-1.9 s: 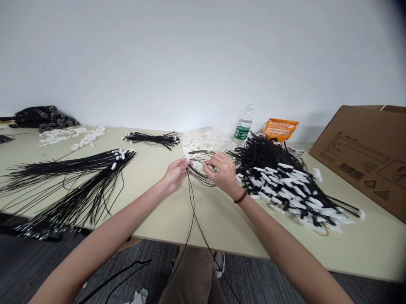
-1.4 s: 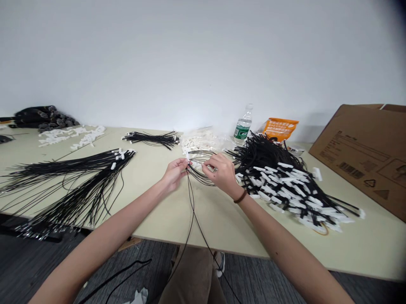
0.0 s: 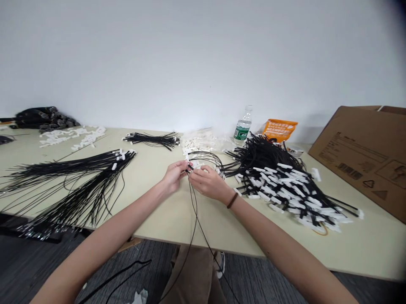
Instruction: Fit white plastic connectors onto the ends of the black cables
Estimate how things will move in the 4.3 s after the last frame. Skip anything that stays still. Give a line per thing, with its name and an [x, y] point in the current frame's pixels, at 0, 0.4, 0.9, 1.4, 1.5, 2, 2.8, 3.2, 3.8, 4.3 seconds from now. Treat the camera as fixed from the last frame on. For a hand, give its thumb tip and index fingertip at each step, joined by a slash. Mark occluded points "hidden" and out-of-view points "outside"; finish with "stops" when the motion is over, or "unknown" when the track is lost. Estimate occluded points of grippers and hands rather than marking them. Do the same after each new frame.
looped black cable bundle with white connectors: [192, 172] [190, 170] [190, 169] [193, 172] [194, 172] [195, 172] [195, 172] [195, 173] [196, 175] [198, 178]
right hand: [192, 180]/[192, 182] [192, 180]/[192, 183] [196, 173]/[190, 174] [226, 146]/[222, 144] [213, 156]/[209, 155] [206, 163]/[205, 164] [207, 163]/[207, 167] [207, 163]/[206, 167] [204, 164]/[202, 167] [200, 167]/[198, 171]

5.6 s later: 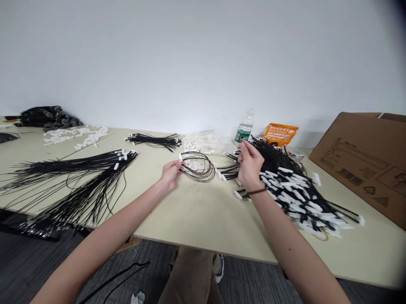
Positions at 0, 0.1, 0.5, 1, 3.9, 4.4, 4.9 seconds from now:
black cable bundle with white plug: hidden hidden hidden hidden hidden [98, 172] [63, 119]
left hand: [185, 160]/[185, 164] [186, 161]/[186, 164] [194, 163]/[193, 167] [196, 164]/[194, 167] unknown
right hand: [239, 144]/[238, 143] [229, 149]/[227, 150] [203, 167]/[202, 172] [203, 167]/[202, 172] unknown

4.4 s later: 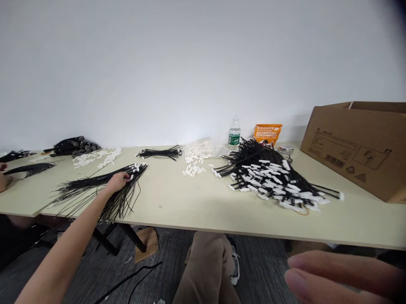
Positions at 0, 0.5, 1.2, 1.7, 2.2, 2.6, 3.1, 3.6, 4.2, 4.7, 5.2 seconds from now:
black cable bundle with white plug: [119, 182] [99, 145] [199, 181] [198, 184] [203, 189] [203, 189] [203, 189] [203, 188] [203, 191] [203, 184] [204, 182]
left hand: [130, 180]/[129, 179] [88, 119]/[89, 120] [192, 167]/[191, 166] [196, 175]/[197, 171] [200, 169]/[202, 173] [202, 172]/[204, 174] [202, 170]/[202, 176] [201, 170]/[199, 173] [203, 171]/[201, 174] [198, 166]/[198, 168] [197, 167]/[197, 169]

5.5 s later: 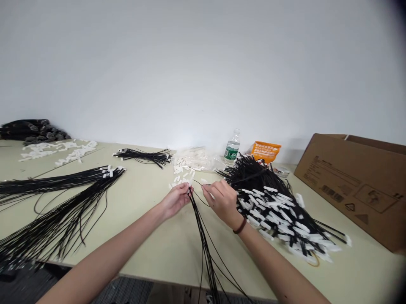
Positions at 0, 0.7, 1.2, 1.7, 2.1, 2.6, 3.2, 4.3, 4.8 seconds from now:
right hand: [203, 188]/[204, 190] [204, 190]/[203, 190] [205, 193]/[199, 192] [206, 193]/[199, 190] [206, 193]/[200, 191] [203, 191]/[201, 192] [202, 187]/[200, 189] [196, 198]/[190, 198] [196, 200]/[192, 201]

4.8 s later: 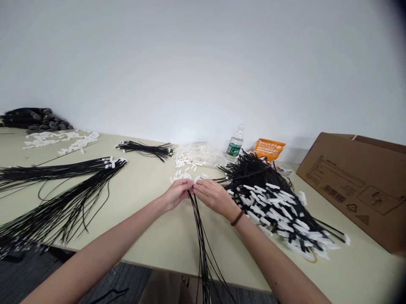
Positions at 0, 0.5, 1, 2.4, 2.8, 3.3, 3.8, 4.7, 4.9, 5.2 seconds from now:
right hand: [197, 193]/[192, 194] [203, 181]/[199, 180] [244, 161]/[241, 155] [208, 182]/[211, 189] [209, 182]/[209, 189] [207, 181]/[207, 185] [205, 184]/[207, 189] stops

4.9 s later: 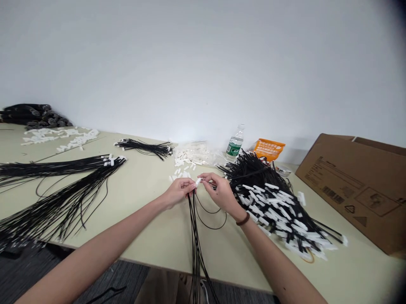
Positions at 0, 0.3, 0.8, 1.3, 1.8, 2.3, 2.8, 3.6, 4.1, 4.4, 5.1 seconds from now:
black cable bundle with white plug: [192, 209] [192, 210] [190, 202] [194, 204] [195, 205] [196, 204] [190, 199] [191, 202] [191, 203] [190, 204] [191, 209]
white plastic connector: [198, 182] [198, 182] [190, 176] [191, 177] [193, 179] [192, 178] [187, 174] [190, 173] [190, 172] [191, 172] [196, 180]
left hand: [200, 185]/[197, 191] [199, 185]/[197, 191] [191, 177]/[191, 181] [192, 179]/[192, 182] [195, 182]/[192, 186] [194, 180]/[193, 183] [185, 172]/[187, 176] [191, 176]/[190, 178] [191, 176]/[191, 178] [192, 177]/[192, 179] [197, 183]/[196, 188]
right hand: [204, 182]/[205, 186] [204, 183]/[205, 186] [198, 189]/[193, 182] [201, 189]/[192, 186] [197, 192]/[193, 190] [197, 190]/[191, 188] [236, 161]/[234, 162] [213, 175]/[210, 174] [213, 176]/[209, 174] [214, 176]/[209, 175] [206, 180]/[207, 183]

